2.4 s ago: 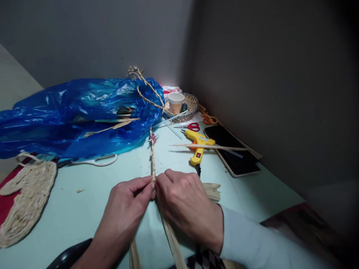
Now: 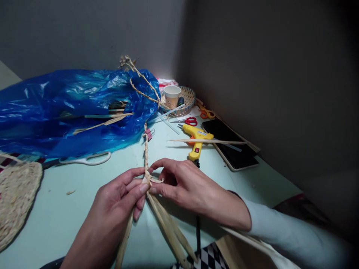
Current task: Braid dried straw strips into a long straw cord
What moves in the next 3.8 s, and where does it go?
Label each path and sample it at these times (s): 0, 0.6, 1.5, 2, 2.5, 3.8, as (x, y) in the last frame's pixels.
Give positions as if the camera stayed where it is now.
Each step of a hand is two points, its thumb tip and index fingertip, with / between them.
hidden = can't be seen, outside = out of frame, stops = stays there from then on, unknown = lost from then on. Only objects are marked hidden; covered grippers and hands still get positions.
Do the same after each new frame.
left hand: (152, 179)/(148, 170) (155, 182)/(148, 181) (144, 186)/(142, 192) (148, 209)/(154, 189) (154, 215)/(156, 197) (156, 181)/(151, 183)
right hand: (150, 188)/(148, 176) (155, 183)/(156, 190) (148, 181)/(150, 193) (154, 185)/(163, 199) (147, 184)/(149, 193) (158, 187)/(162, 200)

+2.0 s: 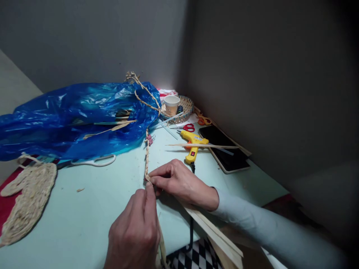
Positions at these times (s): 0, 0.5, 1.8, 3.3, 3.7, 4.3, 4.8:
left hand: (147, 204)/(153, 187) (152, 209)/(155, 194) (155, 179)/(151, 183) (155, 186)/(143, 175) (150, 183)/(143, 176) (150, 188)/(149, 191) (150, 208)/(157, 194)
right hand: (152, 183)/(160, 195) (147, 181)/(148, 189) (156, 185)/(160, 197) (150, 183)/(150, 195) (144, 187)/(149, 190) (145, 188)/(150, 188) (147, 187)/(151, 190)

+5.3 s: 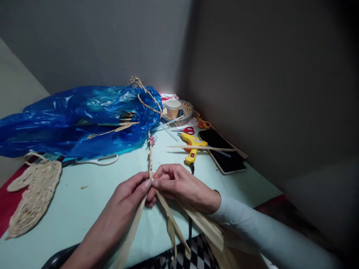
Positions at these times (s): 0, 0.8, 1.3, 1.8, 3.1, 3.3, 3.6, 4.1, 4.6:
left hand: (152, 179)/(153, 184) (155, 188)/(158, 193) (155, 188)/(161, 190) (156, 189)/(159, 192) (152, 189)/(156, 192) (152, 189)/(153, 191) (150, 191)/(150, 197) (143, 193)/(148, 188) (151, 206)/(154, 193)
right hand: (149, 182)/(156, 185) (161, 197)/(157, 200) (155, 222)/(148, 206) (154, 226)/(150, 218) (156, 189)/(147, 187) (157, 185)/(150, 190) (151, 184)/(149, 194) (152, 184)/(151, 193) (152, 186)/(151, 198)

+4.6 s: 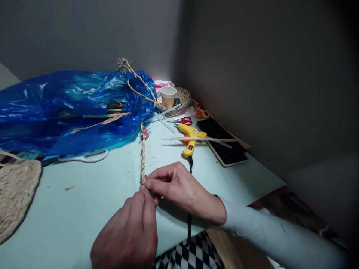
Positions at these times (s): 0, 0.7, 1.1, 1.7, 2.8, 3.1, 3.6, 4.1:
braided straw cord with loose strips: (143, 173) (144, 176) (144, 178) (143, 179) (138, 181) (139, 179) (142, 178) (144, 178)
left hand: (146, 207)/(149, 192) (139, 198)/(140, 188) (148, 189)/(152, 180) (150, 184)/(149, 189) (144, 188)/(148, 181) (143, 187)/(138, 176) (143, 192)/(137, 192) (135, 195)/(135, 199)
right hand: (146, 185)/(146, 198) (143, 191)/(141, 188) (151, 189)/(135, 196) (151, 189)/(140, 198) (138, 196)/(138, 184) (133, 190)/(135, 188) (147, 189)/(142, 194) (142, 189)/(146, 191)

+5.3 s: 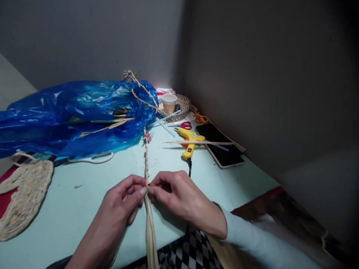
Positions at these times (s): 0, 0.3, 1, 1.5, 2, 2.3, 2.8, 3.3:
braided straw cord with loose strips: (147, 181) (146, 182) (140, 183) (142, 180) (145, 179) (145, 180) (145, 180) (143, 183)
left hand: (150, 183)/(147, 185) (152, 188)/(147, 188) (142, 190)/(140, 184) (144, 192)/(137, 184) unknown
right hand: (151, 188)/(151, 196) (152, 196)/(154, 201) (146, 199)/(144, 186) (140, 188)/(143, 196) (144, 186)/(145, 205) (144, 190)/(136, 201) (145, 190)/(138, 207) (160, 206)/(159, 211)

